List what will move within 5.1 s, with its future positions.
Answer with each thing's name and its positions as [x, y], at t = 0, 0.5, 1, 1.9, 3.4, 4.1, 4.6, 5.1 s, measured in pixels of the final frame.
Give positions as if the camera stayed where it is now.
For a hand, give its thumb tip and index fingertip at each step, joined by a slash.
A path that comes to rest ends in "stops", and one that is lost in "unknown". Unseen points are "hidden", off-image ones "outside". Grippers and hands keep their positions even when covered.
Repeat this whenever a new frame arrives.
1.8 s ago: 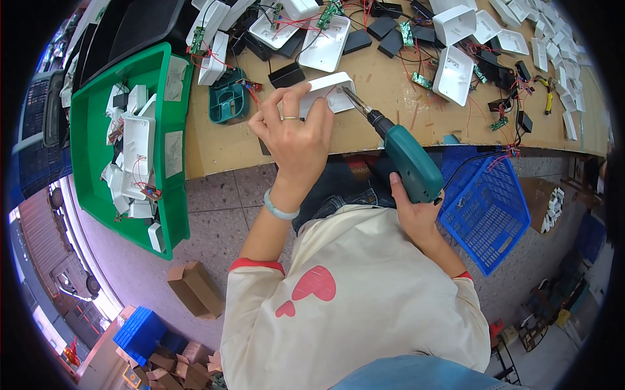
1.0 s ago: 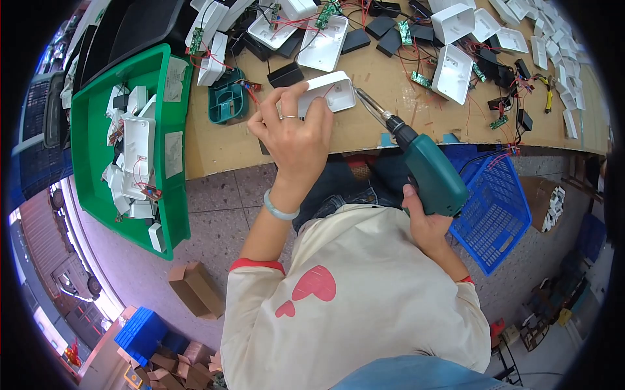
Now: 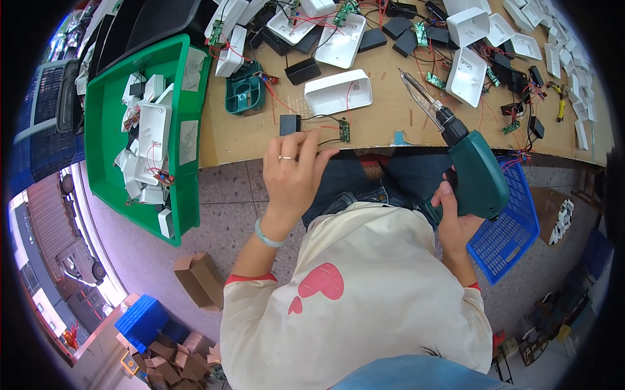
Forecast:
teal soldering gun: [474, 166] [477, 167] [478, 167] [445, 178] [418, 161] [415, 161] [415, 163] [419, 166]
small green circuit board with wires: [344, 130] [304, 84] [306, 90] hidden [307, 98] stops
small black battery box: [290, 125] [290, 120] [290, 115] hidden [284, 141] stops
left hand: [322, 147]/[315, 138] [293, 106]/[295, 79] [334, 122]/[340, 113] [339, 99]/[335, 100] [342, 102]/[339, 105] stops
right hand: [441, 185]/[454, 163] [444, 184]/[457, 163] [443, 185]/[455, 165] [422, 197]/[429, 178] [401, 183]/[409, 173] [400, 182]/[407, 175] [401, 184]/[408, 177] [402, 188]/[410, 180]

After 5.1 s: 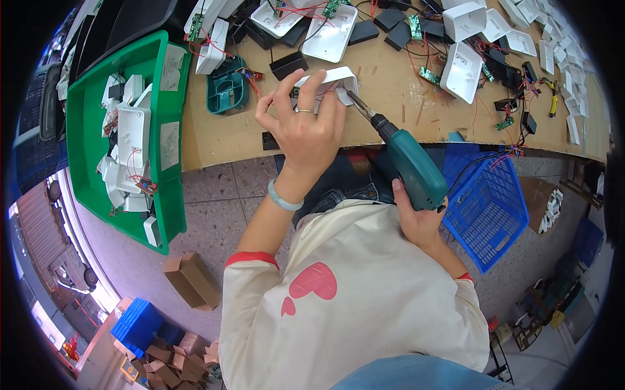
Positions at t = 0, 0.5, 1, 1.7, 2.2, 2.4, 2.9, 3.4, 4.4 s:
teal soldering gun: [411, 162] [421, 168] [409, 159] [406, 158] [406, 160] [407, 160] [452, 165] [456, 163] [421, 168]
right hand: [394, 185]/[402, 176] [400, 190]/[406, 180] [393, 185]/[400, 173] [392, 182]/[400, 172] [393, 182]/[402, 172] [394, 184]/[402, 173] [421, 188]/[430, 167] [426, 184]/[435, 165] [400, 191]/[407, 180]

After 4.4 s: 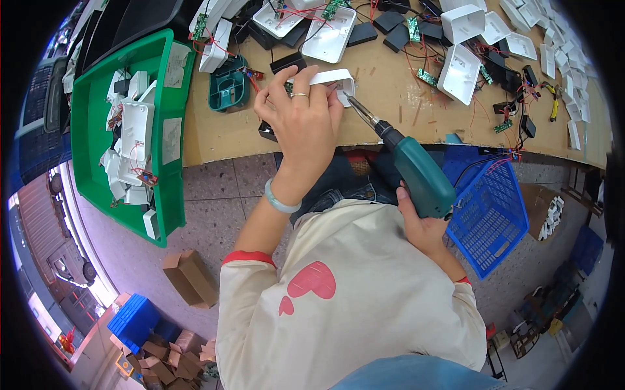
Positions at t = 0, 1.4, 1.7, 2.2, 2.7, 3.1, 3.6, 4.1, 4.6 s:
teal soldering gun: [418, 170] [403, 162] [403, 164] [418, 173] [449, 171] [453, 169] [456, 168] [442, 166] [431, 151]
white plastic housing: [325, 89] hidden [329, 89] [329, 89] [329, 88] [326, 87] [339, 83] [350, 77] [350, 77]
small green circuit board with wires: [289, 88] hidden [292, 87] [292, 87] [290, 84] [284, 80] [294, 80] [305, 80] [309, 79]
small black battery box: [269, 132] [269, 132] [269, 132] [269, 132] [269, 132] [269, 132] [279, 130] [294, 126] [294, 126]
right hand: [397, 191]/[403, 181] [391, 184]/[398, 173] [391, 188]/[399, 174] [396, 196]/[405, 183] [417, 191]/[428, 171] [421, 189]/[431, 171] [423, 188]/[434, 168] [418, 187]/[427, 169] [412, 172]/[418, 158]

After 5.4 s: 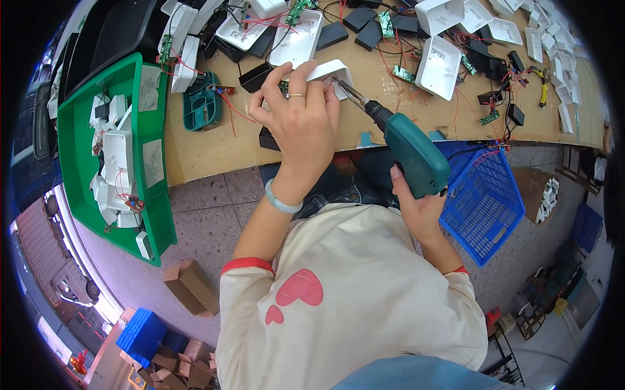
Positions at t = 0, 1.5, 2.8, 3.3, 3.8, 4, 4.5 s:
teal soldering gun: [410, 147] [426, 159] [451, 158] [436, 162] [403, 147] [403, 146] [408, 150]
right hand: [394, 169]/[399, 160] [402, 182]/[409, 167] [422, 180]/[432, 159] [412, 184]/[420, 168] [390, 171]/[398, 163] stops

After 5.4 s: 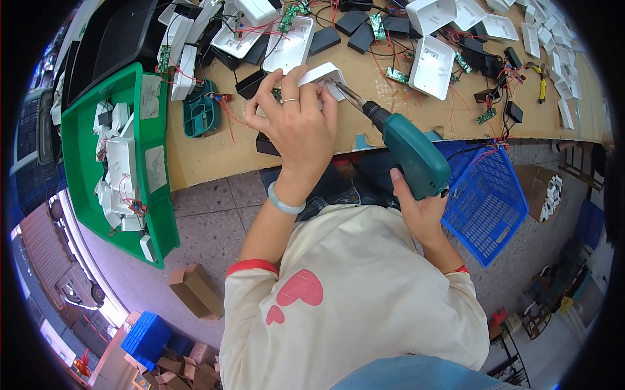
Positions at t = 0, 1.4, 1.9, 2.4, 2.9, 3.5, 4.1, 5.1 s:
teal soldering gun: [410, 148] [408, 149] [418, 150] [473, 152] [449, 153] [420, 154] [411, 146] [412, 148]
right hand: [393, 173]/[399, 160] [394, 175]/[401, 165] [397, 179]/[404, 165] [436, 172]/[450, 144] unknown

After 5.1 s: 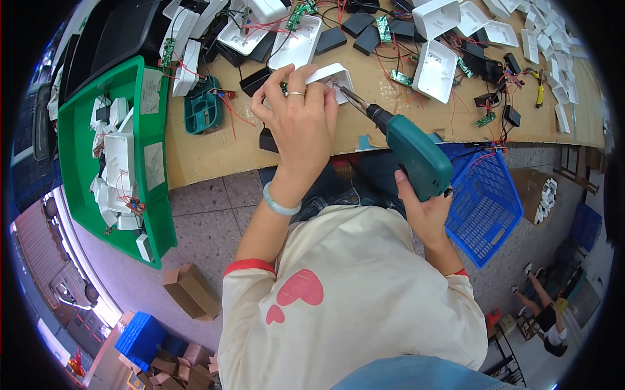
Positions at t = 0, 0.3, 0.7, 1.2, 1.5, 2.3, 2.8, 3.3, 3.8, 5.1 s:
teal soldering gun: [413, 149] [412, 150] [418, 151] [459, 152] [462, 153] [460, 155] [426, 152] [426, 154] [428, 157] [434, 155]
right hand: [397, 173]/[402, 164] [398, 173]/[403, 164] [401, 179]/[407, 166] [429, 176]/[439, 155] [431, 177]/[440, 157] [429, 179]/[438, 157] [406, 178]/[411, 166] [405, 176]/[412, 161] stops

